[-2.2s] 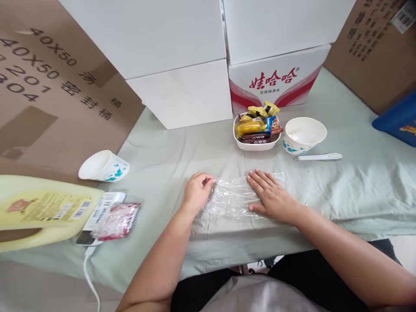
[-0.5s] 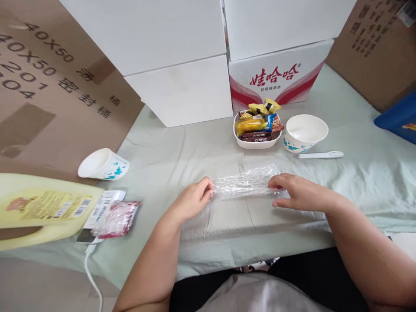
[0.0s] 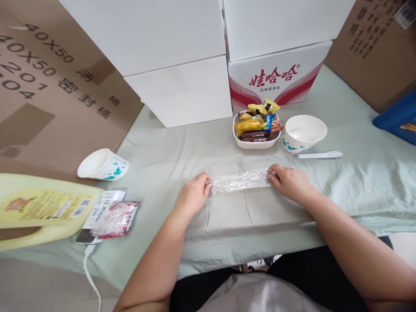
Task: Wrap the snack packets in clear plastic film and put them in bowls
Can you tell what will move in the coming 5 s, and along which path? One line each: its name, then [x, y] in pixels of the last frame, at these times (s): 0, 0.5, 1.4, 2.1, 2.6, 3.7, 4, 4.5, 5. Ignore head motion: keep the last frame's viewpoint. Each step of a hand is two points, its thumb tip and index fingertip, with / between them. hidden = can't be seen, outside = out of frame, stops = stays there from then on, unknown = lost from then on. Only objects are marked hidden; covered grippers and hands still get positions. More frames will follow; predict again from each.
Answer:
clear plastic film sheet: [239, 181] [235, 181] [240, 195] [240, 194] [237, 192] [253, 196] [302, 121] [324, 91] [346, 63]
white paper bowl with teal print: [304, 134] [304, 134] [304, 134] [304, 134] [304, 134] [304, 134] [304, 134] [328, 122] [338, 76]
left hand: [207, 184]/[210, 182] [195, 177]/[197, 174] [238, 198]/[238, 199] [231, 187]/[233, 186] [229, 187]/[234, 180] [235, 195]/[243, 188] [238, 194]/[243, 188] stops
right hand: [271, 175]/[270, 173] [269, 177]/[272, 176] [264, 209]/[254, 218] [253, 209]/[248, 211] [247, 218]/[243, 211] [255, 190]/[249, 190] [311, 121]/[302, 119] [312, 128]/[313, 128] [273, 142]/[273, 138]

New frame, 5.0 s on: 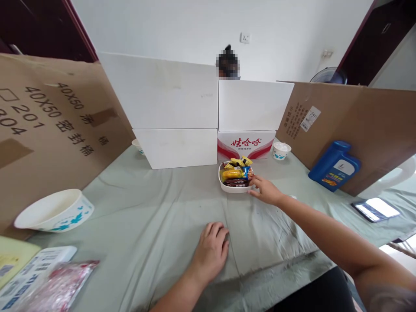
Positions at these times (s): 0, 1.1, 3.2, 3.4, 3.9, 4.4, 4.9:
white tub of snack packets: [236, 176] [285, 161] stops
white paper bowl with teal print: [138, 146] [138, 146] [138, 146] [138, 146] [138, 146] [138, 146] [150, 209]
left hand: [223, 241]/[229, 234] [232, 243]/[229, 239] unknown
right hand: [250, 187]/[249, 184] [246, 177]/[250, 173] [177, 214]/[173, 217] [178, 216]/[172, 215] [176, 219]/[173, 217] [178, 216]/[174, 213] [167, 227]/[157, 205]

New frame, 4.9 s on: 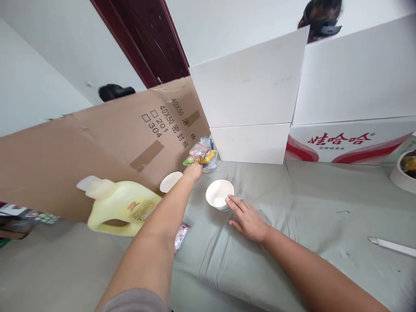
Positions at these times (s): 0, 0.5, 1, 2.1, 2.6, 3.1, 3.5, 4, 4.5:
white paper bowl with teal print: [220, 195] [281, 180] [322, 186] [322, 186] [322, 186] [322, 186] [322, 186] [322, 186] [347, 184]
clear plastic bowl: [207, 163] [225, 185] [252, 230] [256, 226] [251, 218] [220, 205] [224, 202] [275, 185] [296, 180]
bright blue snack packet: [205, 143] [227, 160] [267, 191] [264, 204] [256, 199] [208, 193] [209, 204] [219, 196] [219, 196]
film-wrapped yellow snack packets: [209, 157] [231, 181] [259, 235] [259, 243] [253, 252] [216, 227] [215, 240] [226, 232] [227, 232]
film-wrapped red and blue snack packets: [198, 151] [217, 171] [244, 213] [249, 210] [237, 216] [204, 211] [206, 221] [221, 217] [221, 222]
film-wrapped beige and green snack packet: [189, 160] [206, 180] [227, 214] [233, 192] [227, 193] hidden hidden hidden hidden
left hand: [206, 172]/[203, 167] [218, 195]/[218, 199] [216, 237]/[222, 234] [254, 217]/[245, 199] [243, 220]/[233, 204] [209, 214]/[200, 206] [216, 217]/[196, 193] [226, 216]/[220, 198] [226, 215]/[218, 198]
right hand: [232, 220]/[225, 200] [286, 191]/[283, 190] [300, 212]/[292, 205] [274, 210]/[270, 209] [264, 213]/[260, 209] [217, 209]/[218, 193] [226, 212]/[222, 199] [268, 182]/[275, 168] [318, 175]/[319, 176]

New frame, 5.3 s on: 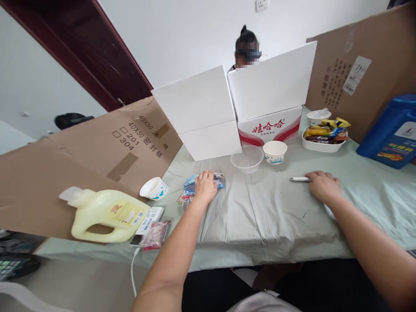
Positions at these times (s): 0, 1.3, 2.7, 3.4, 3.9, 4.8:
white utility knife: [308, 179] [310, 190] stops
dark and yellow snack packets: [220, 178] [269, 203] [259, 202] [258, 199] stops
clear plastic film sheet: [220, 178] [269, 200] [259, 200] [257, 198] stops
bright blue snack packet: [191, 183] [197, 172] [197, 172] [195, 174] [202, 155] [191, 189]
left hand: [213, 180]/[213, 170] [260, 203]/[261, 195] [227, 173]/[231, 170] [196, 176]/[191, 175] [200, 159]/[200, 158] [181, 188]/[180, 183]
right hand: [312, 180]/[305, 176] [275, 194]/[266, 183] [261, 199]/[261, 194] stops

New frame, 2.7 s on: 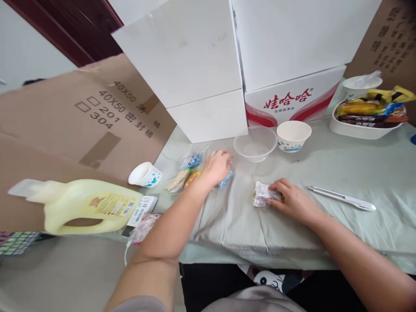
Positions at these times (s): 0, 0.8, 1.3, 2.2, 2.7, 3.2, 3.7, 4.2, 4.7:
dark and yellow snack packets: [265, 195] [264, 192] [261, 190] [262, 190] [263, 189] [266, 188] [268, 187] [260, 185] [264, 189]
clear plastic film sheet: [265, 193] [263, 191] [261, 190] [261, 189] [263, 188] [266, 188] [278, 185] [262, 183] [264, 188]
bright blue snack packet: [191, 161] [191, 161] [197, 140] [184, 181] stops
left hand: [229, 163]/[235, 159] [193, 163]/[188, 161] [195, 145]/[195, 143] [170, 182]/[171, 175] [268, 205]/[265, 188] [265, 195]/[261, 189] [264, 189]/[266, 187] [240, 174]/[236, 173] [258, 181]/[261, 183]
right hand: [270, 199]/[270, 192] [269, 197]/[269, 191] [268, 197]/[268, 191] [269, 198]/[267, 190] [275, 194]/[272, 195] [270, 190]/[268, 186] [301, 178]/[297, 169] [290, 182]/[288, 176] [285, 187]/[282, 186]

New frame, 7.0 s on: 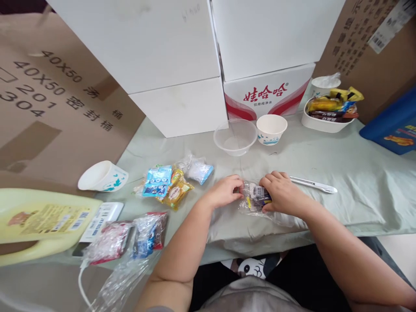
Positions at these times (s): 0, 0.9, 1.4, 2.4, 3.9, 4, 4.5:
dark and yellow snack packets: [259, 196] [280, 169] [259, 119] [237, 140] stops
clear plastic film sheet: [250, 199] [250, 188] [259, 185] [251, 196] [264, 206] stops
left hand: [243, 198]/[243, 195] [229, 196]/[228, 194] [229, 198]/[228, 195] [246, 193]/[241, 188] [259, 211]/[259, 178] [258, 212]/[259, 179] [254, 211]/[251, 177]
right hand: [263, 207]/[263, 190] [269, 176]/[271, 172] [257, 115]/[260, 118] [257, 216]/[256, 220] [283, 174]/[282, 176] [299, 163]/[298, 163] [285, 205]/[288, 196]

